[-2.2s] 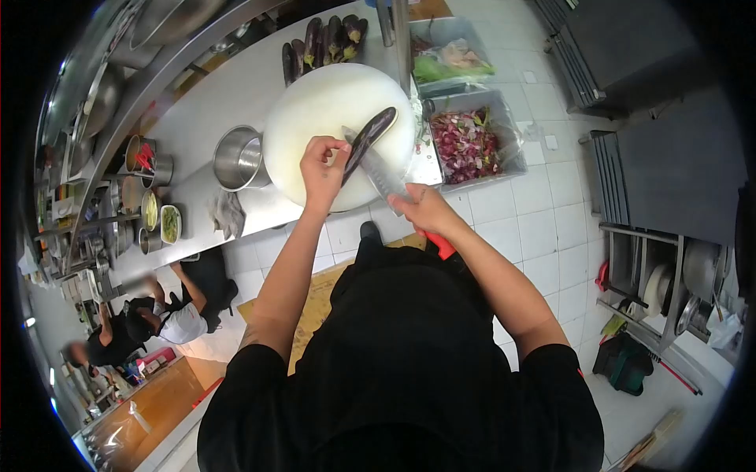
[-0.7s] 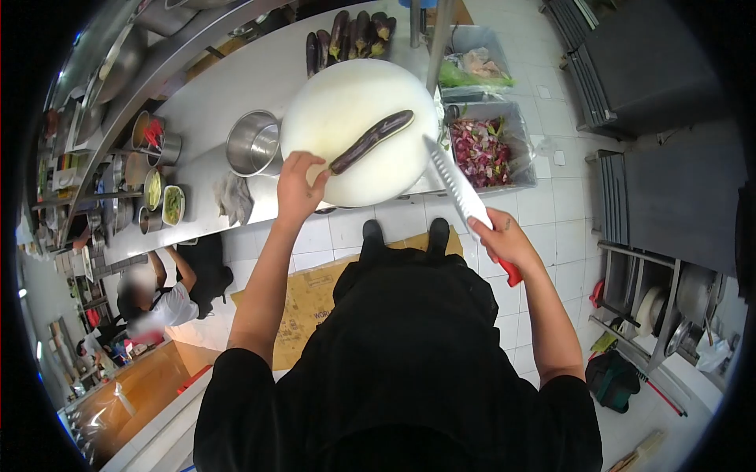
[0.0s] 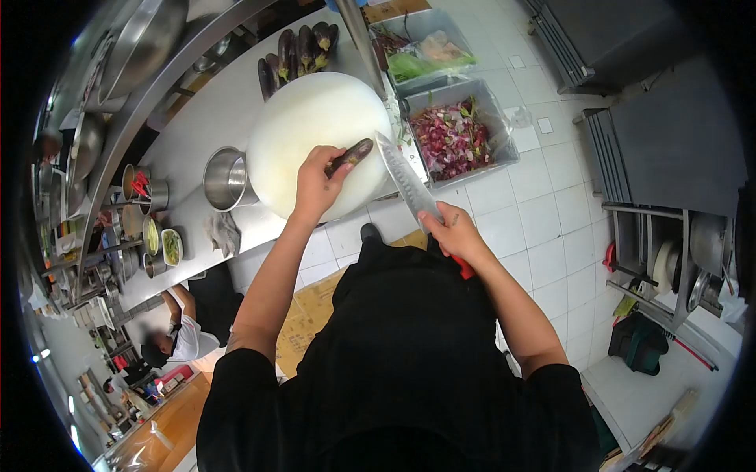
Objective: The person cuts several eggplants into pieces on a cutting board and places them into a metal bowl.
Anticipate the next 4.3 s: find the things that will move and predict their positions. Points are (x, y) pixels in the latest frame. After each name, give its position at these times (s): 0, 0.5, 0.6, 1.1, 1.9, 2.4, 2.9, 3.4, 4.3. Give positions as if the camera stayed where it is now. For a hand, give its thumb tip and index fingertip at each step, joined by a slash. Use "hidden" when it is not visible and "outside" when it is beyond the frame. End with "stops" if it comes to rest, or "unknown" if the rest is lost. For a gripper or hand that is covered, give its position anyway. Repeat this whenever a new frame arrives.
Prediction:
chef's knife with red handle: (419, 201) (417, 201) (416, 200) (398, 172) (382, 160) (383, 160) (377, 173) (374, 182) (373, 208)
long purple eggplant: (346, 159) (346, 161) (346, 160) (349, 159) (349, 146) (351, 137) (347, 138) (346, 139) (344, 144)
left hand: (348, 165)/(343, 153) (350, 166)/(343, 153) (349, 166)/(343, 152) (353, 165)/(346, 151) (346, 162)/(338, 151) (342, 161)/(335, 151) (333, 175)/(324, 163) (326, 184)/(319, 171) (322, 195)/(317, 194)
right hand: (420, 214)/(435, 227) (418, 215)/(428, 227) (416, 213)/(426, 225) (396, 183)/(407, 195) (375, 167)/(388, 177) (377, 166)/(391, 176) (374, 180)/(390, 190) (372, 190)/(390, 201) (374, 220)/(391, 226)

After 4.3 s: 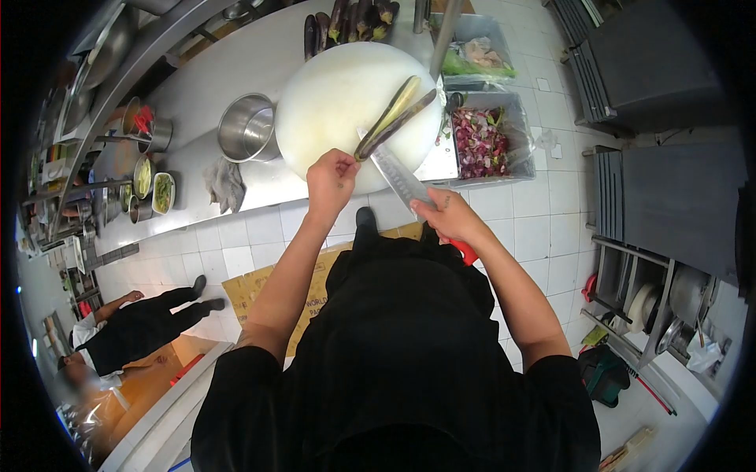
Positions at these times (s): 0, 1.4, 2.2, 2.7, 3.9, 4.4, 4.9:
chef's knife with red handle: (410, 191) (418, 150) (401, 129) (395, 167) (385, 191) (397, 200) (451, 202)
long purple eggplant: (392, 120) (384, 115) (373, 120) (371, 122) (369, 125) (373, 115) (373, 115)
left hand: (356, 166)/(351, 164) (371, 136)/(375, 129) (356, 156)/(358, 138) (347, 160)/(351, 148) (334, 176)/(334, 171) (365, 178)/(353, 157) (348, 152)/(335, 106)
right hand: (411, 203)/(424, 213) (443, 180)/(446, 174) (424, 150)/(428, 145) (424, 198)/(426, 190) (419, 214)/(418, 207) (415, 214)/(421, 210) (469, 213)/(477, 233)

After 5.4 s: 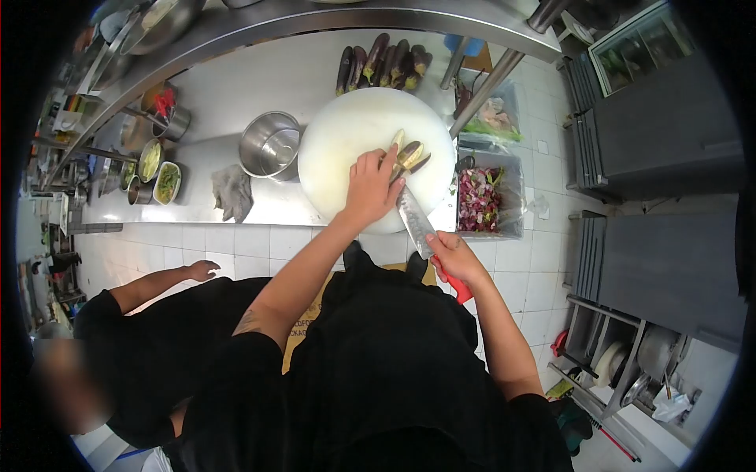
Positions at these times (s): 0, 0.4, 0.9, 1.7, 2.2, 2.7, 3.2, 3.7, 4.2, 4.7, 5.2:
chef's knife with red handle: (424, 234) (351, 196) (455, 238) (453, 235) (395, 214) (449, 216) (445, 226) (460, 224) (448, 230) (445, 250) (442, 247)
long purple eggplant: (404, 158) (405, 151) (416, 153) (424, 164) (353, 142) hidden hidden hidden hidden hidden hidden
curved purple eggplant: hidden hidden hidden hidden hidden hidden hidden (396, 126) (400, 177) (400, 184) (401, 185)
left hand: (398, 181)/(394, 147) (291, 132)/(272, 108) (413, 159)/(414, 130) (421, 160)/(419, 140) (361, 153)/(342, 119) (305, 135)/(284, 112) (440, 64)/(430, 47) (380, 147)/(383, 121) (396, 190)/(396, 174) stops
right hand: (426, 236)/(425, 252) (363, 205)/(377, 220) (462, 247)/(462, 265) (459, 241)/(459, 259) (394, 219)/(405, 234) (455, 240)/(462, 244) (446, 250)/(454, 255) (463, 244)/(464, 251) (448, 241)/(447, 249) (448, 267)/(444, 273) (444, 261)/(442, 269)

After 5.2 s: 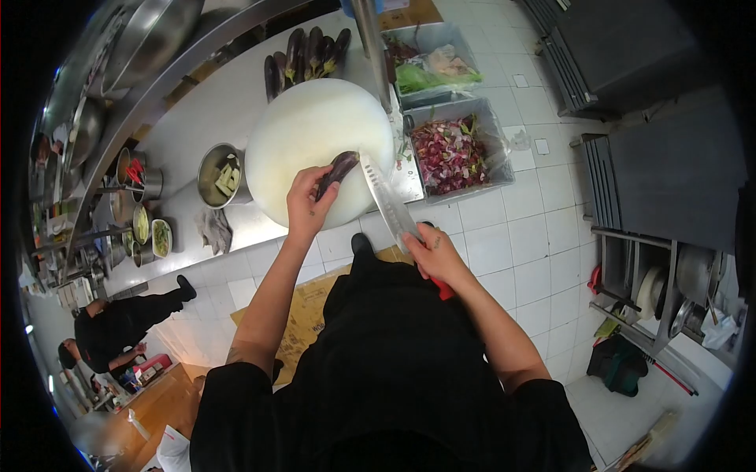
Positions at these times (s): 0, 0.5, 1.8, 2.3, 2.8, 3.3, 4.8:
chef's knife with red handle: (399, 222) (369, 141) (367, 189) (365, 201) (389, 227) (401, 206) (372, 157)
curved purple eggplant: (335, 172) (346, 164) (343, 156) (342, 155) (339, 160) (339, 170) (345, 156)
left hand: (336, 185)/(331, 168) (347, 177)/(343, 161) (328, 191)/(324, 180) (319, 199)/(314, 196) (308, 197)/(303, 196) (339, 180)/(334, 163) (348, 165)/(337, 157)
right hand: (404, 237)/(408, 245) (371, 158)/(380, 171) (367, 197)/(379, 208) (367, 212)/(380, 222) (400, 239)/(407, 246) (403, 220)/(407, 229) (375, 169)/(387, 177)

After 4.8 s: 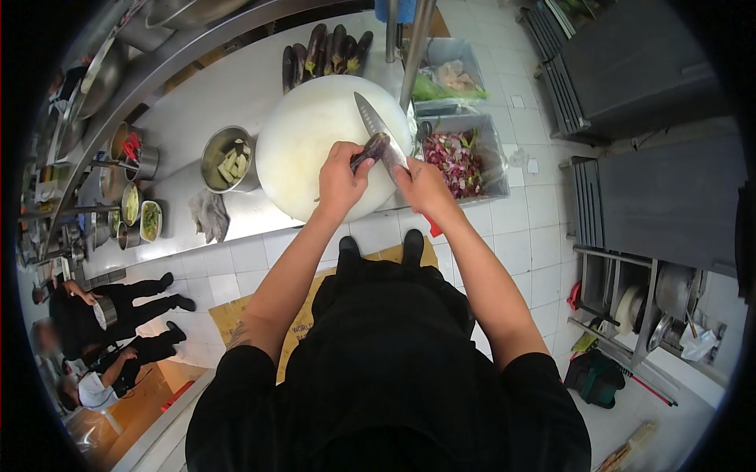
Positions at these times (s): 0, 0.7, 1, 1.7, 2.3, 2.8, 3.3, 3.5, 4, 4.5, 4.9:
chef's knife with red handle: (393, 156) (387, 180) (385, 179) (380, 197) (393, 228) (407, 178) (380, 193) (372, 186) (361, 202) (341, 202) (381, 224)
curved purple eggplant: (367, 152) (362, 157) (363, 154) (362, 152) (361, 155) (340, 161) (348, 154) (347, 154) (337, 160) (334, 162) (327, 160)
left hand: (369, 161)/(360, 152) (352, 170)/(348, 161) (355, 169)/(350, 161) (333, 186)/(327, 177) (329, 192)/(324, 188) (327, 188)/(318, 168) (338, 181)/(338, 171) (338, 180)/(337, 170) (313, 205)/(310, 196) (316, 203)/(314, 197) (341, 172)/(317, 135)
right hand: (396, 168)/(405, 177) (387, 184)/(394, 195) (381, 185)/(388, 197) (378, 202)/(390, 213) (398, 238)/(407, 245) (418, 197)/(426, 198) (406, 216)/(410, 213) (396, 207)/(397, 202) (389, 226)/(392, 220) (373, 226)/(371, 218) (401, 241)/(411, 241)

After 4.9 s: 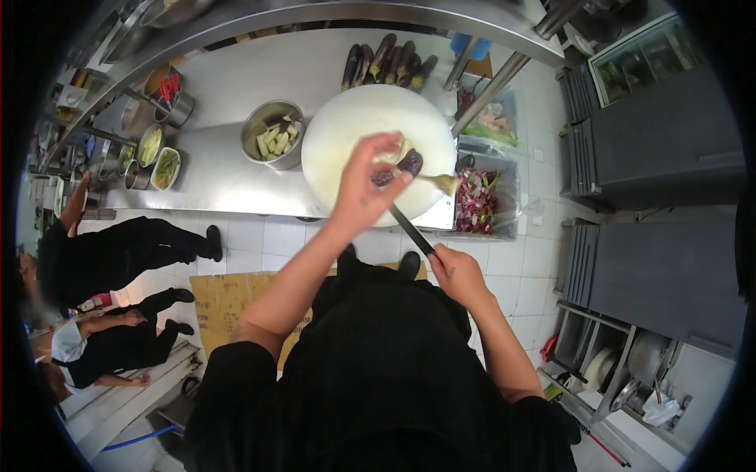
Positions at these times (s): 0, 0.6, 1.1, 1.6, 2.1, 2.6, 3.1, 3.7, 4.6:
chef's knife with red handle: (417, 237) (452, 238) (421, 227) (402, 184) (430, 202) (461, 224) (459, 215) (456, 237) (454, 233)
slender purple eggplant: (425, 71) (425, 71) (425, 71) (425, 71) (420, 70) (415, 69) (396, 165) (406, 178) (403, 178)
left hand: (408, 180)/(397, 139) (384, 147)/(385, 119) (401, 174)/(389, 147) (259, 125)/(254, 112) (365, 62)/(364, 62) (416, 79)/(415, 70) (382, 178)/(384, 159) (404, 186)/(409, 173) (402, 187)/(405, 172)
right hand: (432, 257)/(440, 259) (460, 250)/(454, 260) (417, 232)/(419, 239) (407, 202)/(414, 214) (435, 231)/(445, 238) (467, 253)/(473, 261) (461, 227)/(458, 234) (459, 252)/(456, 262) (456, 249)/(450, 256)

